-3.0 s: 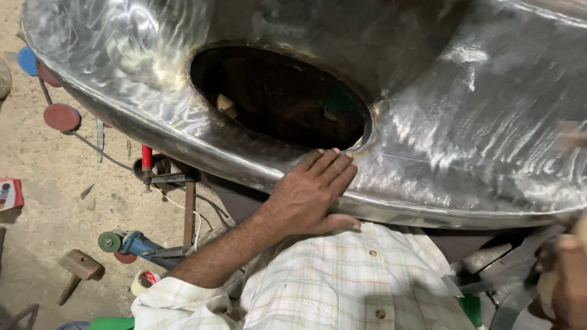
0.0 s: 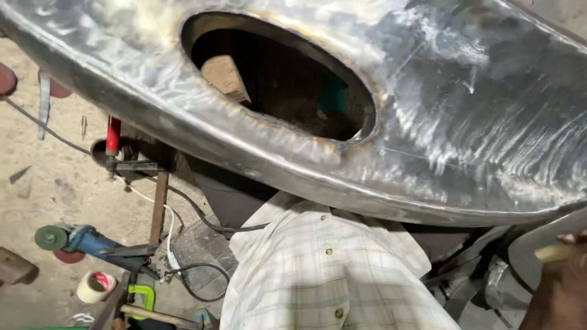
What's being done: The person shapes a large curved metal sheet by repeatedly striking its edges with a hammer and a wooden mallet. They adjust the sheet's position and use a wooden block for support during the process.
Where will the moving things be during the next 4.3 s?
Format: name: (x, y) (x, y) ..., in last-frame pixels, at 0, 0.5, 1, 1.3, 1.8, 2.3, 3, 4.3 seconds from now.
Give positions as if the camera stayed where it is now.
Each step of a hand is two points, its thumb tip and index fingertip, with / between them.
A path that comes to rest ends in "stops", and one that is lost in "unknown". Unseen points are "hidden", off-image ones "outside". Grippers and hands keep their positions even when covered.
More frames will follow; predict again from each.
large curved metal shell with oval hole: (349, 101) (349, 101) (349, 101) (349, 101) (356, 78) (362, 65) (374, 50) (288, 52)
hammer with orange handle: hidden outside (299, 113) (517, 230) (534, 241) (544, 223) outside (516, 162)
mallet with pale wooden handle: (555, 252) (465, 240) outside stops
right hand: outside (481, 234)/(493, 240) (489, 260)/(554, 250) (430, 233)/(435, 202) (503, 237)/(504, 243) (517, 215)/(517, 217) (581, 168)/(584, 170) (508, 138)/(517, 135)

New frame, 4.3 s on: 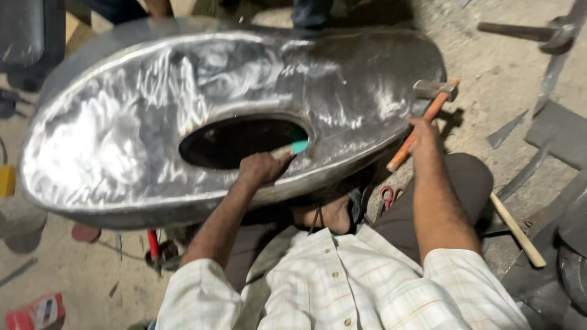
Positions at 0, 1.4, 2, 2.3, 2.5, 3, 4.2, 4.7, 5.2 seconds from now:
large curved metal shell with oval hole: (243, 119) (252, 129) (252, 133) (255, 136) (254, 134) (262, 142) (267, 143) (264, 145) (262, 153)
hammer with orange handle: (427, 116) (382, 163) (382, 167) (377, 150) (363, 161) (377, 156) (395, 169) (371, 171) (488, 157)
left hand: (296, 151)/(270, 166) (279, 182)/(292, 167) (277, 189)/(284, 170) (277, 188)/(285, 170) (278, 187)/(285, 170) (281, 190)/(291, 173) (282, 186)/(292, 166) (278, 188)/(292, 166) (283, 193)/(295, 174)
right hand: (404, 102)/(420, 95) (383, 184)/(383, 182) (381, 179)/(376, 178) (372, 177)/(370, 169) (363, 183)/(364, 180) (374, 179)/(374, 182) (388, 191)/(388, 189) (380, 186)/(385, 184) (443, 171)/(435, 175)

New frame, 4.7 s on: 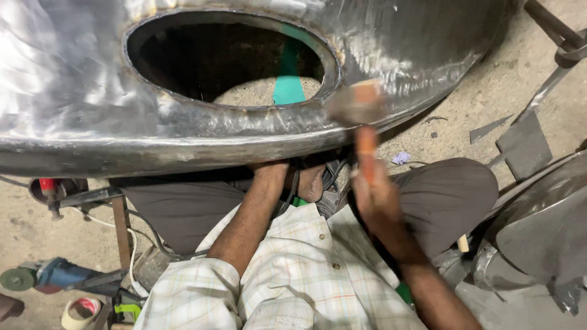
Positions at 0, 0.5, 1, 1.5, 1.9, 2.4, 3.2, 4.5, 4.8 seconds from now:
large curved metal shell with oval hole: (229, 64) (224, 73) (224, 74) (223, 75) (221, 79) (218, 78) (219, 77) (223, 80) (219, 78)
hammer with orange handle: (366, 147) (527, 190) (414, 144) (376, 147) (363, 144) (356, 147) (362, 136) (377, 150) (397, 158)
left hand: (239, 128)/(261, 105) (243, 136)/(262, 116) (249, 127)/(268, 108) (252, 125)/(272, 107) (253, 122)/(273, 105) (251, 122)/(271, 105) (254, 119)/(273, 103) (259, 119)/(277, 105) (258, 117)/(277, 104)
right hand: (373, 168)/(376, 166) (471, 188)/(450, 183) (401, 180)/(401, 181) (370, 179)/(374, 184) (359, 169)/(365, 169) (349, 172)/(359, 170) (359, 163)/(362, 166) (373, 180)/(380, 182) (370, 181)/(377, 177)

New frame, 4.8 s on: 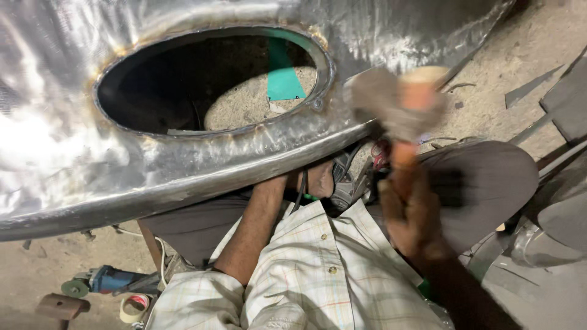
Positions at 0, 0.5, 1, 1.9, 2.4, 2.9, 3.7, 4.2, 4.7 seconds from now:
large curved metal shell with oval hole: (211, 82) (208, 72) (217, 83) (211, 74) (208, 74) (193, 65) (202, 57) (228, 34) (230, 44)
hammer with orange handle: (406, 151) (375, 136) (394, 132) (404, 123) (352, 127) (353, 117) (380, 122) (438, 150) (447, 115)
left hand: (258, 116)/(275, 99) (256, 113)/(274, 96) (255, 115)/(271, 97) (254, 109)/(269, 91) (255, 108)/(270, 91) (257, 110)/(270, 94) (257, 135)/(271, 124) (327, 139)/(304, 101) (336, 125)/(317, 90)
right hand: (378, 180)/(386, 173) (371, 182)/(380, 185) (366, 171)/(373, 172) (381, 165)/(385, 162) (359, 159)/(360, 157) (356, 153)/(360, 156) (376, 162)/(378, 159) (407, 185)/(418, 171) (409, 143)/(422, 131)

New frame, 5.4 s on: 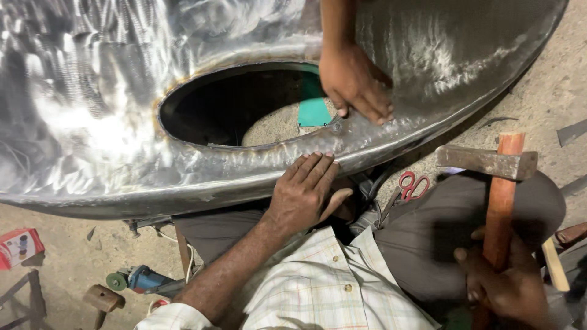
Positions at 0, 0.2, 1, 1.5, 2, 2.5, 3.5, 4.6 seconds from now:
large curved metal shell with oval hole: (243, 82) (243, 82) (243, 82) (243, 82) (243, 82) (243, 82) (233, 92) (244, 96)
hammer with orange handle: (500, 211) (507, 215) (507, 216) (498, 217) (492, 211) (492, 201) (387, 153) (448, 149)
left hand: (347, 191)/(331, 162) (350, 191)/(335, 163) (348, 193)/(328, 153) (353, 187)/(333, 135) (359, 189)/(343, 135) (401, 183)/(376, 127) (334, 189)/(292, 134) (317, 195)/(289, 141)
right hand: (459, 257)/(475, 238) (466, 267)/(483, 249) (466, 271)/(483, 256) (460, 265)/(479, 252) (455, 256)/(469, 242) (457, 247)/(469, 235) (383, 185)/(385, 188) (436, 183)/(419, 188)

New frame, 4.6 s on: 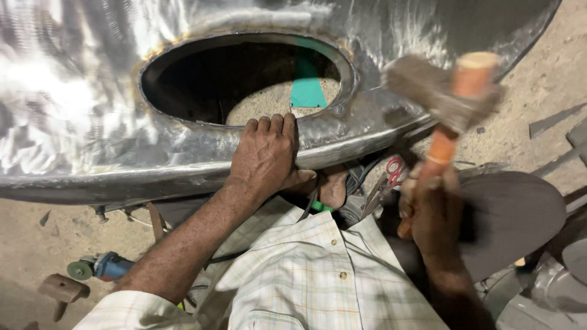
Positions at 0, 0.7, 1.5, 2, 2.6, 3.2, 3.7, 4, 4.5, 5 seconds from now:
large curved metal shell with oval hole: (243, 69) (239, 66) (241, 72) (240, 64) (243, 64) (237, 48) stops
hammer with orange handle: (447, 139) (506, 161) (442, 139) (409, 140) (391, 140) (480, 172) (528, 215) (515, 230) (495, 252) (476, 274)
left hand: (309, 180)/(283, 122) (309, 179)/(283, 120) (310, 180)/(283, 125) (308, 179)/(284, 120) (307, 179)/(284, 119) (349, 174)/(334, 106) (302, 181)/(268, 118) (341, 175)/(301, 113) (313, 172)/(281, 119) (269, 168)/(220, 124)
right hand: (434, 172)/(413, 176) (413, 168)/(404, 169) (426, 166)/(409, 173) (406, 162)/(397, 173) (391, 168)/(384, 173) (455, 202)/(452, 207) (503, 218)/(500, 221) (466, 188)/(462, 189) (469, 197)/(466, 197) (493, 225)/(489, 220)

